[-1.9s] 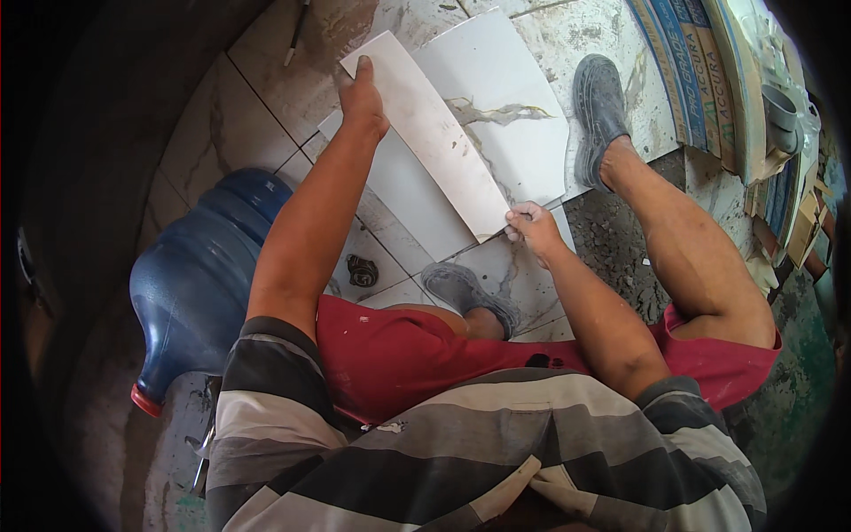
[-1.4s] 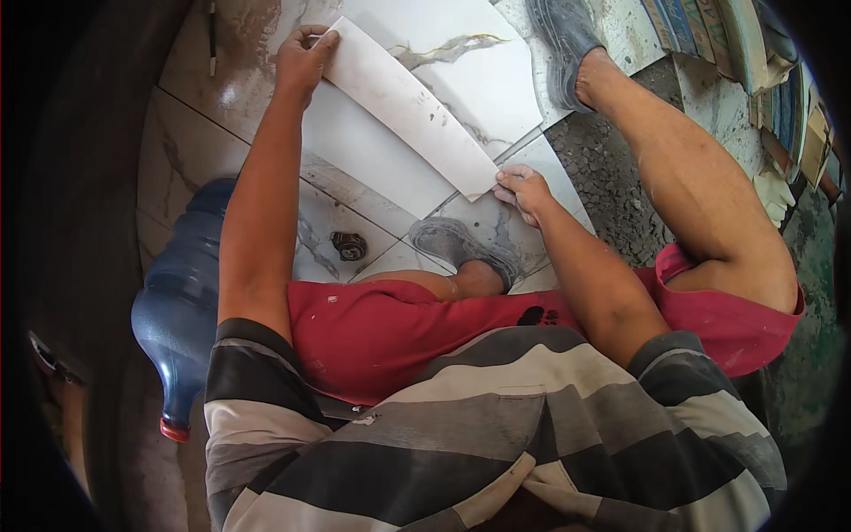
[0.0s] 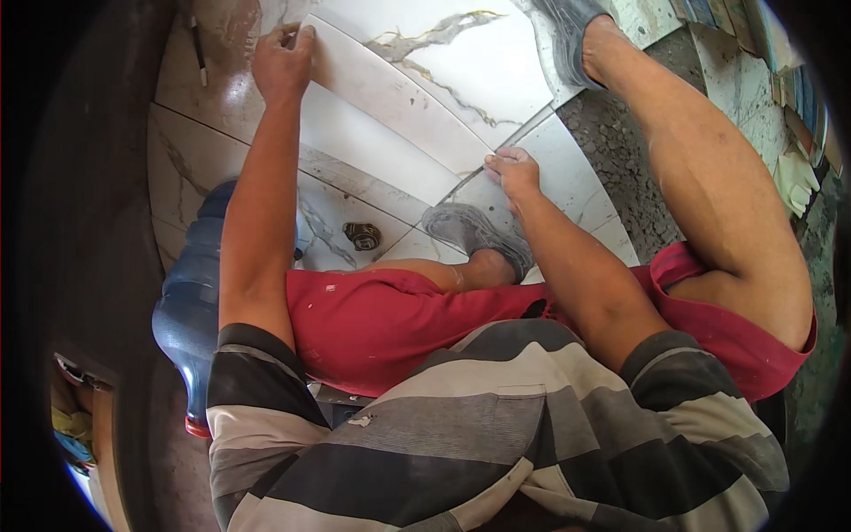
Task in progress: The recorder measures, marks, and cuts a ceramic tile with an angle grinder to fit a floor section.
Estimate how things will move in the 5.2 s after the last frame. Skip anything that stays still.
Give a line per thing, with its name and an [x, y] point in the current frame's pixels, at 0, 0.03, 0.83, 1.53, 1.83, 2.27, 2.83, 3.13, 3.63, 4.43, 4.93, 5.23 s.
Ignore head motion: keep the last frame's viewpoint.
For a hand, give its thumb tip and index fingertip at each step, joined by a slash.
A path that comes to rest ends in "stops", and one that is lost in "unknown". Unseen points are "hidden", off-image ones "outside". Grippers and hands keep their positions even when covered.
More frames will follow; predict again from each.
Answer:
left hand: [312, 28]/[298, 27] [312, 29]/[298, 27] [312, 36]/[300, 33] [324, 17]/[313, 14] [324, 17]/[312, 12] [321, 18]/[314, 7] [322, 14]/[318, 2] stops

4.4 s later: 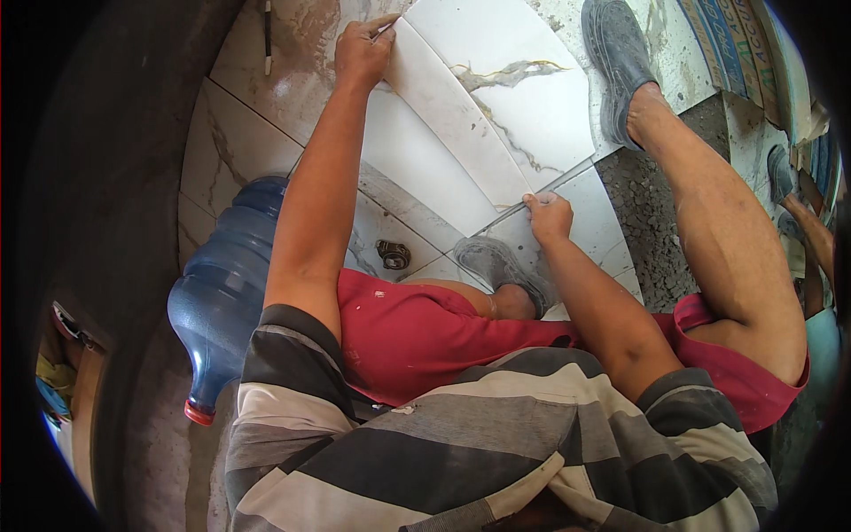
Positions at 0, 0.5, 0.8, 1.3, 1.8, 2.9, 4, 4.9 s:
left hand: [391, 31]/[394, 17] [391, 31]/[394, 18] [389, 30]/[391, 17] [390, 30]/[392, 17] [386, 27]/[389, 13] [385, 28]/[388, 13] [390, 30]/[391, 17] [324, 33]/[315, 34]
right hand: [524, 198]/[532, 204] [524, 197]/[532, 204] [523, 197]/[531, 204] [522, 197]/[528, 203] [519, 199]/[524, 205] [517, 198]/[523, 205] [519, 201]/[527, 205] [541, 189]/[545, 207]

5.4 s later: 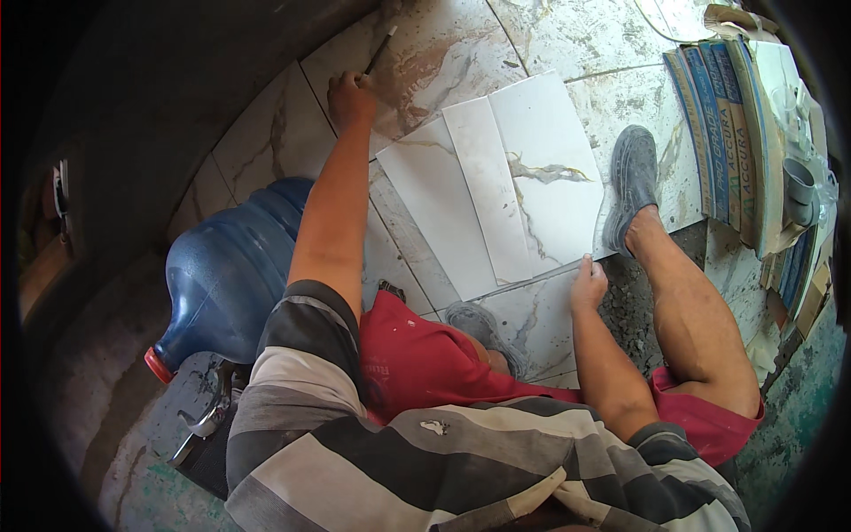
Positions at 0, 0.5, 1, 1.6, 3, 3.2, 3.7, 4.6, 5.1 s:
black marker with white end: [379, 52] [538, 92] [603, 75] [594, 104] [558, 100] [531, 97] [515, 98] [532, 175] [542, 244]
left hand: [367, 79]/[358, 77] [504, 108]/[496, 102] [474, 127]/[467, 125] [484, 198]/[502, 174] [469, 214]/[497, 196] [471, 214]/[496, 196] [474, 215]/[498, 196] [474, 212]/[499, 194] [472, 208]/[500, 190]
right hand: [583, 252]/[577, 268] [556, 79]/[546, 82] [626, 67]/[615, 72] [609, 100]/[600, 104] [556, 101]/[561, 97] [528, 99]/[534, 94] [517, 102]/[517, 96] [527, 177]/[537, 177] [540, 247]/[548, 244]

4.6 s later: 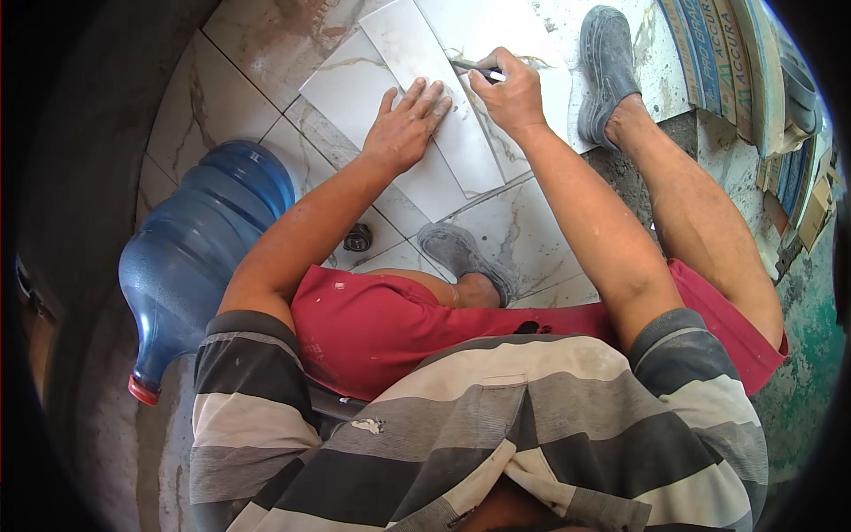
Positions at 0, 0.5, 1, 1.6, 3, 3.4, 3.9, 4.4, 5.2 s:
black marker with white end: [477, 69] [505, 145] [514, 186] [521, 203] [519, 156] [503, 120] [452, 27] outside [380, 28]
right hand: [473, 73]/[485, 71] [504, 150]/[513, 145] [512, 189]/[519, 184] [519, 208]/[526, 199] [514, 162]/[517, 154] [497, 123]/[505, 116] [446, 31]/[455, 25] outside [379, 26]/[397, 15]

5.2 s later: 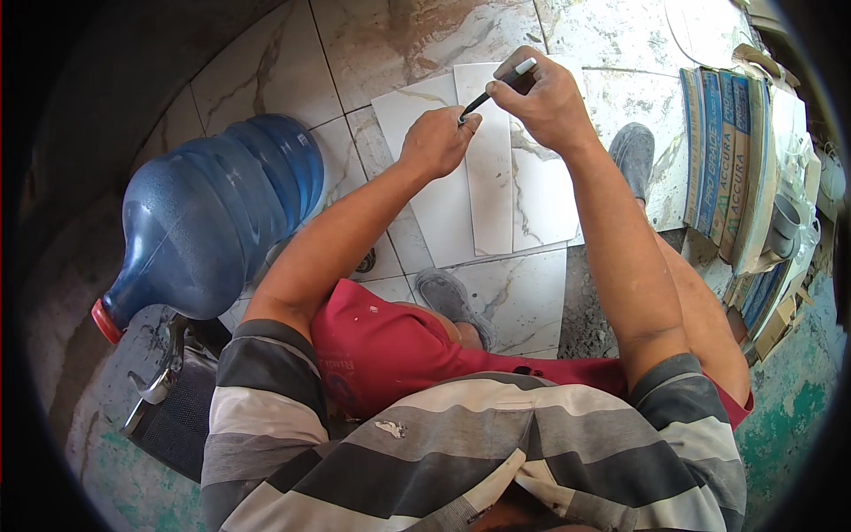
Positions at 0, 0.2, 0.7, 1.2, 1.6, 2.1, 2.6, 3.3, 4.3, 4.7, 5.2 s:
long narrow white tile strip: [489, 162] [489, 162] [489, 162] [491, 165] [478, 159] [479, 154] [441, 128] [330, 87] [303, 62] [263, 52] outside
black marker with white end: [496, 89] [495, 91] [490, 107] [390, 47] [321, 69] [331, 75] stops
left hand: [478, 118]/[456, 133] [477, 118]/[456, 133] [471, 125]/[454, 134] [388, 75]/[374, 85] [331, 95]/[318, 97] [303, 84]/[272, 77] [367, 168]/[337, 143] [331, 161]/[338, 144] [256, 63]/[323, 45] [241, 37]/[298, 19] [219, 13]/[261, 24]
right hand: [492, 86]/[505, 83] [488, 88]/[503, 84] [481, 108]/[491, 108] [464, 135]/[500, 119] [459, 145]/[487, 123] [460, 144]/[489, 119] [416, 123]/[459, 75] outside [413, 32]/outside [315, 56]/[283, 26] outside

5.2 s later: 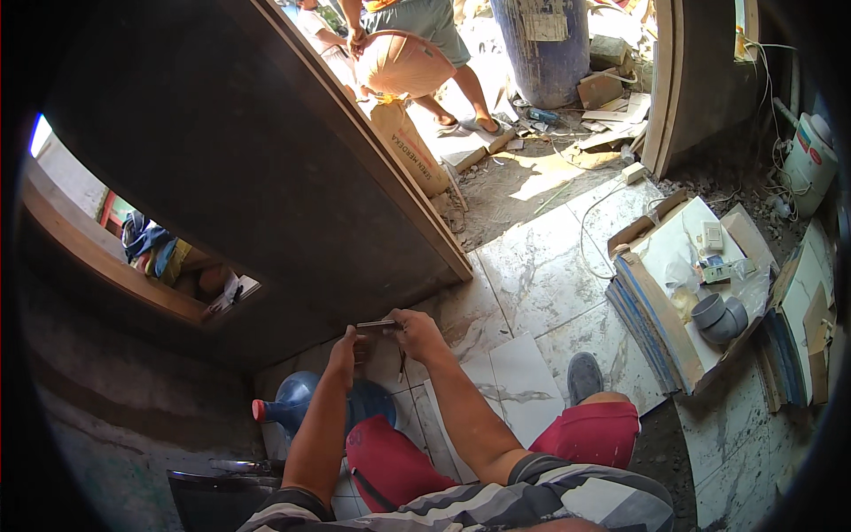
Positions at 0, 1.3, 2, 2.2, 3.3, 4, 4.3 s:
long narrow white tile strip: [378, 330] [387, 304] [391, 294] [384, 293] stops
left hand: [355, 328]/[369, 335] [356, 285]/[354, 280] [361, 272]/[358, 266] [355, 271]/[352, 265] [368, 286]/[349, 262] [371, 290]/[352, 263] [356, 303]/[334, 285]
right hand: [389, 331]/[389, 323] [418, 302]/[425, 295] [453, 300]/[458, 295] [451, 303]/[456, 299] [454, 318]/[459, 315] [465, 325]/[469, 323] [489, 333]/[492, 334]

